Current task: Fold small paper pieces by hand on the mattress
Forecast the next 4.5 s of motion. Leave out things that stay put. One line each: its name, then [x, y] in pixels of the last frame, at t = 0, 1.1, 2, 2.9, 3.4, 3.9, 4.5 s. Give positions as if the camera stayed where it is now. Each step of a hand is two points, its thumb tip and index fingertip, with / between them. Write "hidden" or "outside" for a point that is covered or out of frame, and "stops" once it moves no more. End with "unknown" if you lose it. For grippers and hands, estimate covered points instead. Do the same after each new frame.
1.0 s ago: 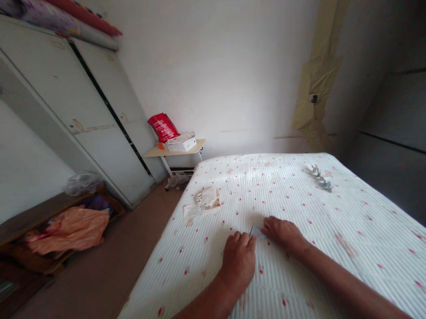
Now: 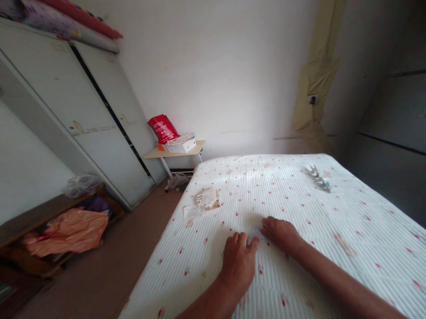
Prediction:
left hand: [252, 247]/[258, 239] [252, 247]/[257, 241] [247, 248]/[255, 240] [250, 238]/[246, 234] [242, 240]/[245, 236] [239, 239]/[244, 237] [245, 240]/[245, 238]
right hand: [263, 227]/[267, 229] [265, 233]/[269, 230] [268, 235]/[263, 237] [268, 235]/[262, 237] [268, 236]/[262, 237] [262, 235]/[261, 236] [261, 235]/[261, 233]

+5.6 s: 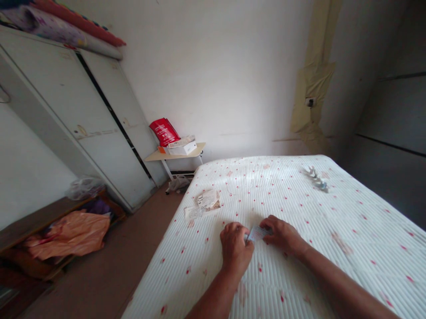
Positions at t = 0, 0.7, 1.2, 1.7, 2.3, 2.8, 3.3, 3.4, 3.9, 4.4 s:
left hand: [248, 242]/[249, 235] [246, 241]/[251, 239] [254, 242]/[259, 241] [242, 246]/[252, 245] [247, 246]/[253, 249] [248, 241]/[247, 247] [246, 242]/[245, 246] stops
right hand: [268, 237]/[262, 231] [270, 237]/[265, 235] [268, 243]/[262, 244] [273, 255]/[258, 246] [261, 247]/[260, 250] [259, 234]/[257, 239] [258, 234]/[256, 235] stops

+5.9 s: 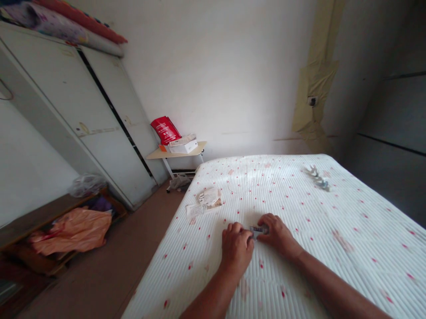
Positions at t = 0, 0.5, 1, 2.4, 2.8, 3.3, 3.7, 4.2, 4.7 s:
left hand: [252, 240]/[253, 238] [253, 241]/[252, 236] [253, 242]/[253, 236] [250, 234]/[251, 228] [242, 234]/[246, 229] [237, 235]/[242, 230] [241, 230]/[241, 227] [244, 234]/[243, 225] [239, 236]/[242, 228]
right hand: [263, 234]/[260, 228] [264, 234]/[259, 226] [274, 229]/[265, 222] [268, 233]/[262, 238] [268, 233]/[262, 238] [268, 234]/[263, 238] [268, 234]/[262, 236] [260, 232]/[261, 233] [269, 233]/[263, 234]

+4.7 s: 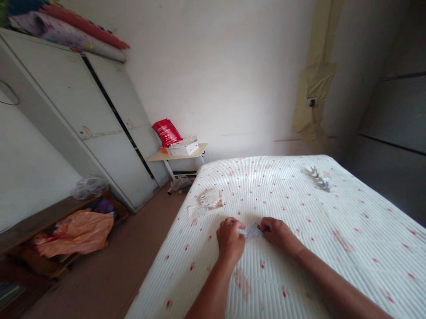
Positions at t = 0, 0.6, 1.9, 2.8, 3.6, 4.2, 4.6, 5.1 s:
small folded printed paper: [254, 231] [255, 232] [256, 232] [258, 231] [256, 229] [261, 223] [259, 225] [260, 233]
left hand: [240, 236]/[243, 229] [239, 237]/[246, 229] [246, 237]/[251, 236] [253, 246]/[258, 246] [248, 239]/[254, 241] [248, 225]/[249, 222] [252, 224]/[249, 230] [250, 225]/[251, 218]
right hand: [270, 234]/[264, 235] [273, 234]/[266, 233] [267, 234]/[265, 234] [267, 238]/[266, 241] [266, 239]/[257, 232] [262, 225]/[262, 225] [264, 222]/[264, 219] [269, 229]/[266, 225]

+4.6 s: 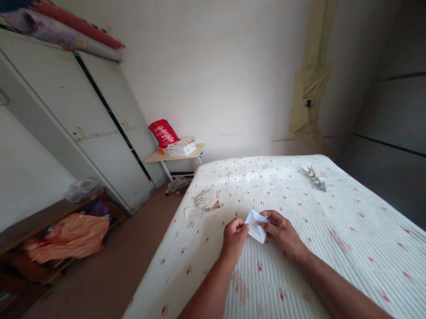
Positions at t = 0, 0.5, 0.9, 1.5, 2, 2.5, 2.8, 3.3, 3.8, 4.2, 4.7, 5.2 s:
small folded printed paper: [256, 226] [257, 234] [258, 236] [258, 232] [255, 227] [255, 228] [255, 228] [256, 228] [257, 228] [257, 227] [255, 223] [259, 225]
left hand: [249, 225]/[247, 232] [247, 226]/[248, 219] [256, 247]/[259, 235] [251, 234]/[256, 236] [247, 227]/[248, 217] [248, 227]/[249, 218] [247, 227]/[249, 218] [248, 228]/[252, 227] [250, 229]/[253, 229] [254, 231]/[254, 229] [249, 226]/[250, 218] [252, 224]/[253, 228]
right hand: [261, 223]/[261, 219] [266, 230]/[263, 225] [265, 233]/[262, 230] [268, 233]/[263, 235] [264, 221]/[266, 227] [264, 222]/[266, 226] [263, 222]/[266, 225] [264, 222]/[265, 221] [266, 222]/[265, 220] [265, 223]/[261, 219] [264, 224]/[265, 226] [264, 223]/[266, 226]

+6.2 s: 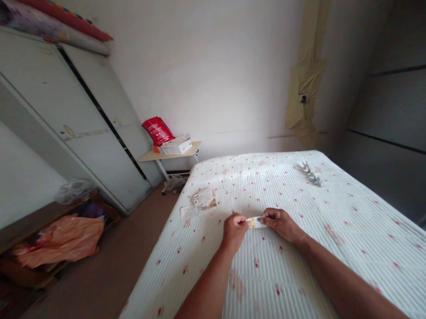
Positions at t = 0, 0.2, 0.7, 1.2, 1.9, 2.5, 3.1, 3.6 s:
right hand: [260, 220]/[265, 224] [260, 220]/[266, 224] [260, 219]/[265, 224] [260, 218]/[263, 224] [262, 219]/[261, 223] [257, 223]/[261, 222] [264, 222]/[262, 221] [269, 221]/[263, 221]

